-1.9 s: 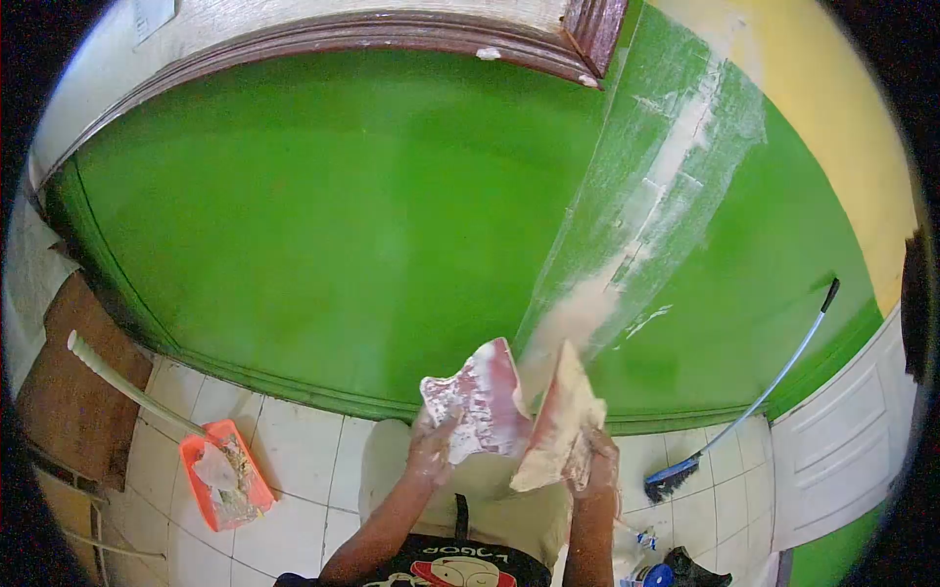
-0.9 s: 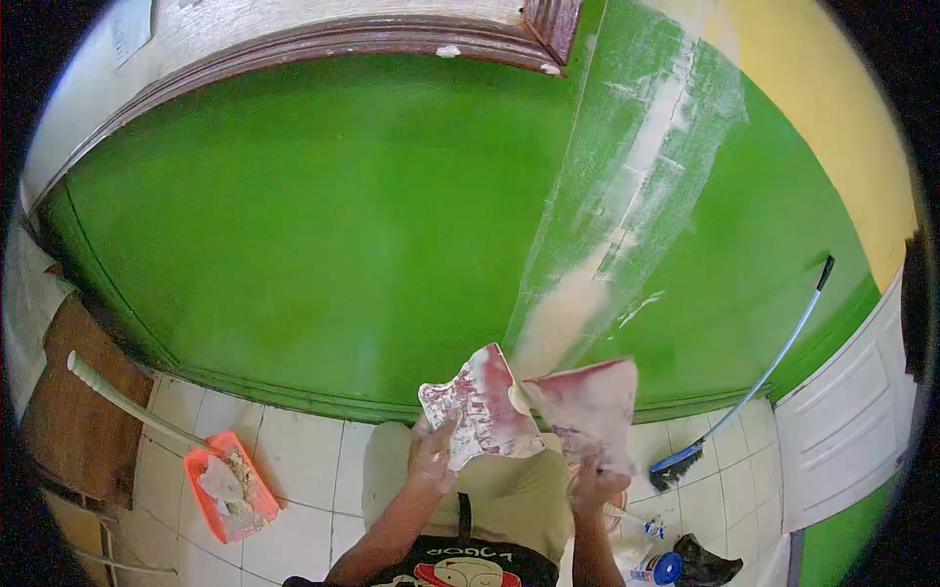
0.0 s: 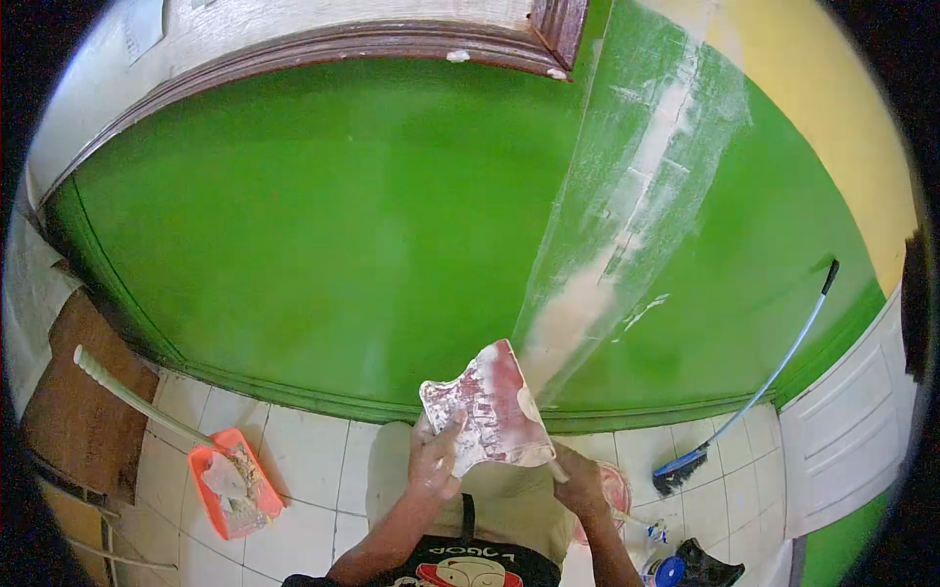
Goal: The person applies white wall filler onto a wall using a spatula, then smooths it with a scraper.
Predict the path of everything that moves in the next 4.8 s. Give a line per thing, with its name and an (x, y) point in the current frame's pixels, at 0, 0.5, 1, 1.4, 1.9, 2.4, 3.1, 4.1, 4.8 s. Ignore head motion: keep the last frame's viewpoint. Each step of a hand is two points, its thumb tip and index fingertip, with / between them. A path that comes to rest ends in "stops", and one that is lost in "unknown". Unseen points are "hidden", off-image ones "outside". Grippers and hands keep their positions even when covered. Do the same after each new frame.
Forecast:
red plastic scraper smeared with filler: (486, 409) (469, 403) (486, 425) (496, 441) (474, 437) (493, 427) (476, 440) (457, 434) (457, 434)
wide red plastic spatula coated with filler: (557, 467) (609, 415) (559, 435) (543, 396) (568, 404) (538, 447) (598, 386) (683, 259) (590, 300)
left hand: (463, 413)/(466, 399) (444, 412)/(439, 396) (465, 427)/(464, 415) (483, 440)/(486, 428) (458, 431)/(460, 420) (469, 443)/(461, 422) (463, 452)/(462, 435) (442, 446)/(441, 431) (440, 439)/(439, 435)
right hand: (551, 466)/(551, 447) (637, 426)/(631, 424) (579, 419)/(578, 413) (550, 389)/(554, 390) (593, 385)/(590, 388) (562, 457)/(563, 452) (622, 403)/(624, 393) (686, 306)/(676, 284) (575, 341)/(576, 309)

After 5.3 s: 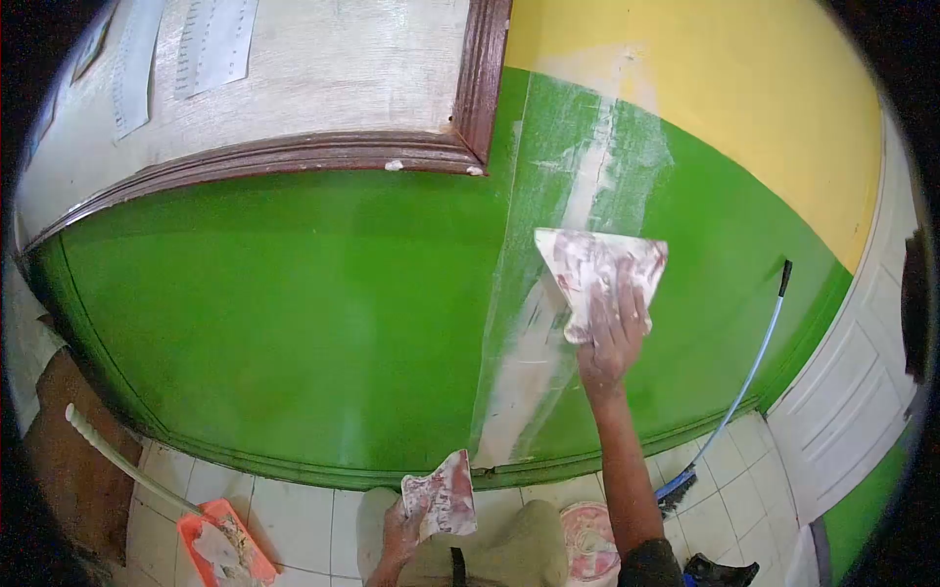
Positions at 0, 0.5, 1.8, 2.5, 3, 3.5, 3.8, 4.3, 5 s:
red plastic scraper smeared with filler: (442, 496) (446, 497) (443, 451) (470, 494) (449, 494) (452, 495) stops
wide red plastic spatula coated with filler: (601, 276) (528, 398) (539, 463) (538, 462) (611, 316) (619, 270) (674, 229) (525, 362) (588, 221)
left hand: (426, 501)/(426, 498) (428, 500)/(431, 492) (418, 456)/(421, 447) (455, 517)/(455, 498) (437, 502)/(437, 492) stops
right hand: (586, 320)/(593, 296) (525, 432)/(518, 407) (551, 482)/(553, 473) (571, 454)/(564, 455) (621, 353)/(632, 332) (636, 307)/(613, 288) (690, 273)/(686, 241) (521, 396)/(519, 367) (601, 262)/(594, 230)

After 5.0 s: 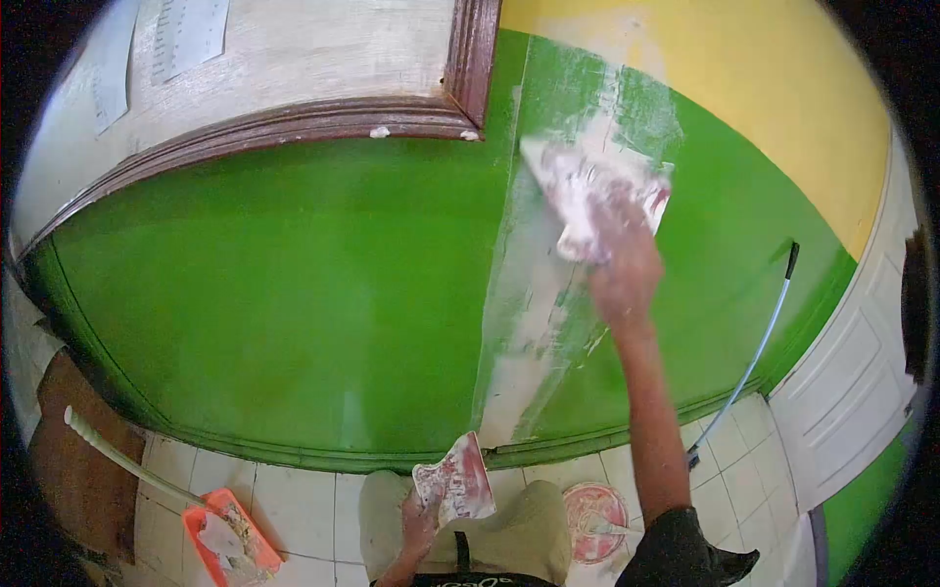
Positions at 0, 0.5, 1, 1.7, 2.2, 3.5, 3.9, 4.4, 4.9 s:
wide red plastic spatula coated with filler: (593, 194) (515, 414) (615, 325) (520, 457) (526, 443) (585, 275) (588, 160) (633, 325) (517, 511)
right hand: (607, 238)/(599, 203) (517, 442)/(508, 423) (605, 362)/(620, 346) (534, 456)/(531, 454) (539, 442)/(536, 438) (603, 247)/(581, 247) (635, 120)/(611, 114) (643, 373)/(648, 349) (525, 521)/(522, 512)

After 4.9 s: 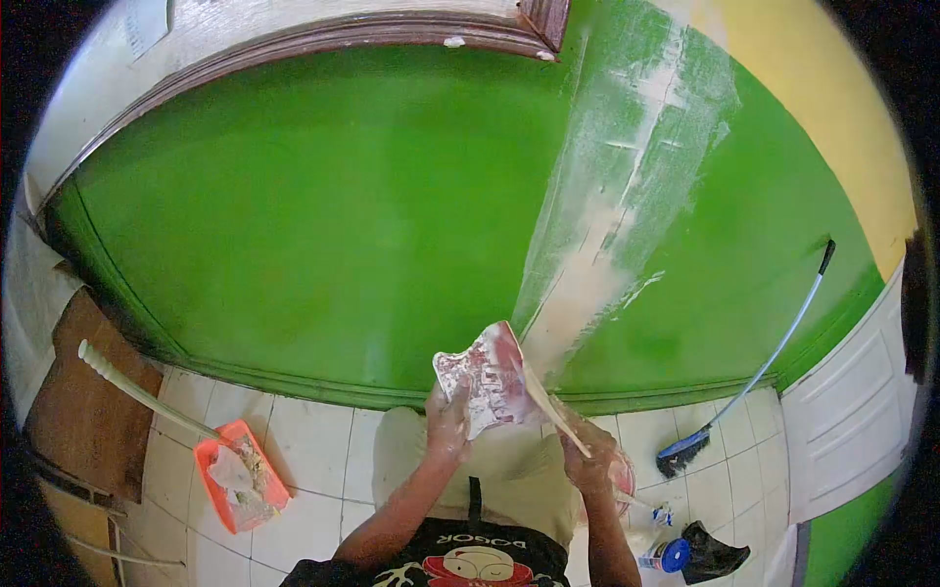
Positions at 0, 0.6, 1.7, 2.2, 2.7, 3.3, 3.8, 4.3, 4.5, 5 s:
red plastic scraper smeared with filler: (485, 380) (499, 378) (496, 431) (494, 438) (493, 439) (490, 442) (500, 445) (494, 442) (495, 443) (502, 443)
wide red plastic spatula coated with filler: (557, 412) (582, 414) (650, 300) (665, 180) (804, 87) (655, 164) (749, 186) (657, 149) (629, 223) (586, 326)
left hand: (466, 380)/(469, 371) (481, 402)/(471, 390) (482, 448)/(479, 425) (477, 454)/(472, 430) (476, 453)/(471, 430) (486, 445)/(483, 427) (491, 448)/(488, 430) stops
right hand: (565, 426)/(563, 413) (602, 427)/(602, 427) (679, 309)/(669, 300) (711, 154)/(699, 153) (800, 113)/(797, 116) (689, 208)/(672, 183) (759, 225)/(759, 200) (667, 203)/(659, 163) (636, 268)/(627, 236) (597, 365)/(588, 344)

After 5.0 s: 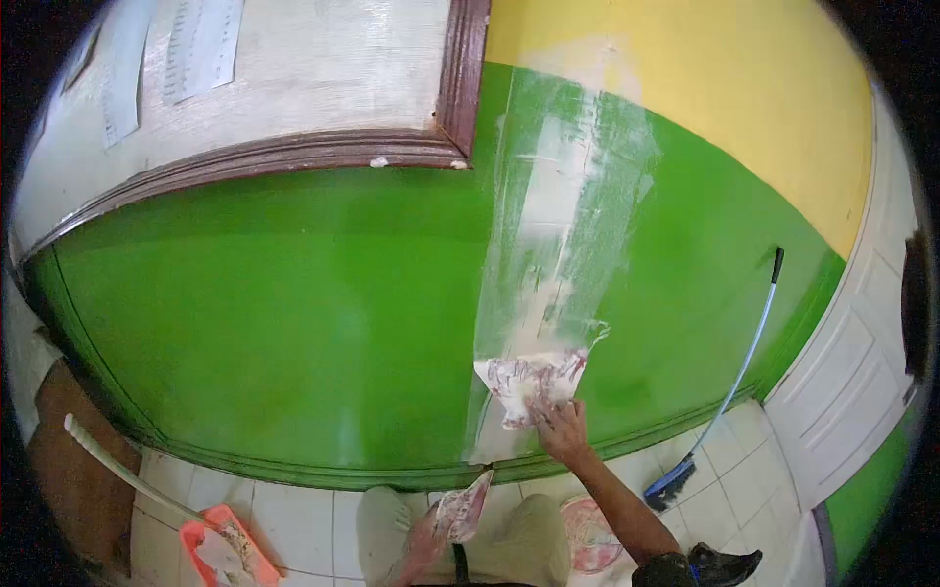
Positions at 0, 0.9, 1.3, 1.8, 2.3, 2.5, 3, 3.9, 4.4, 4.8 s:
red plastic scraper smeared with filler: (463, 509) (425, 505) (427, 505) (435, 508) (435, 510) (444, 513) (442, 505) (410, 547) (412, 523) (409, 518)
wide red plastic spatula coated with filler: (530, 384) (503, 462) (512, 430) (552, 372) (517, 535) (512, 527) (543, 507) (502, 467) (509, 442) (494, 468)
left hand: (454, 517)/(449, 501) (413, 509)/(412, 500) (414, 513)/(412, 502) (414, 511)/(416, 502) (411, 514)/(411, 497) (417, 518)/(419, 502) (430, 526)/(423, 516) (401, 563)/(394, 546) (405, 546)/(394, 534) (403, 536)/(393, 523)
right hand: (548, 421)/(534, 403) (512, 461)/(508, 458) (523, 425)/(519, 424) (566, 402)/(567, 391) (527, 546)/(530, 535) (530, 543)/(527, 533) (570, 520)/(567, 508) (527, 469)/(519, 472) (544, 449)/(539, 447) (510, 462)/(504, 462)

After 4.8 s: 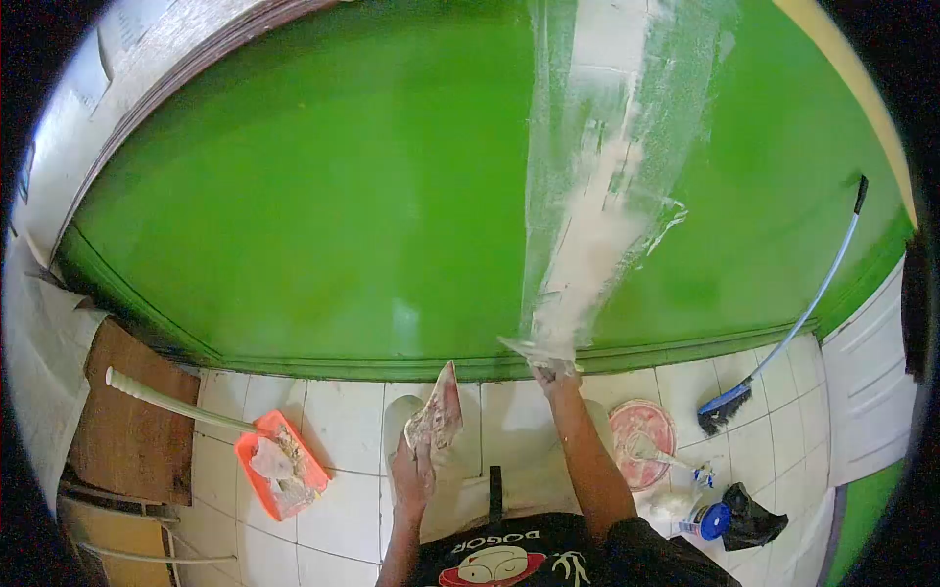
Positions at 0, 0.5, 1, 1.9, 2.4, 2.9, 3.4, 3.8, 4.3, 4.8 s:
red plastic scraper smeared with filler: (436, 414) (448, 417) (455, 420) (437, 426) (455, 423) (452, 427) (445, 431) (448, 430) (464, 429) (460, 431)
wide red plastic spatula coated with filler: (540, 355) (571, 293) (607, 299) (552, 341) (585, 268) (606, 302) (544, 364) (549, 334) (557, 231) (509, 60)
left hand: (427, 436)/(420, 420) (434, 439)/(430, 423) (441, 440)/(439, 423) (426, 449)/(417, 433) (440, 445)/(435, 429) (438, 444)/(438, 432) (432, 450)/(429, 437) (434, 449)/(433, 438) (446, 446)/(446, 432) (441, 445)/(441, 427)
right hand: (559, 350)/(552, 349) (588, 285)/(581, 285) (636, 321)/(615, 315) (574, 333)/(567, 333) (605, 265)/(598, 260) (627, 312)/(614, 311) (551, 359)/(551, 355) (564, 329)/(559, 325) (587, 201)/(579, 195) (534, 31)/(546, 19)

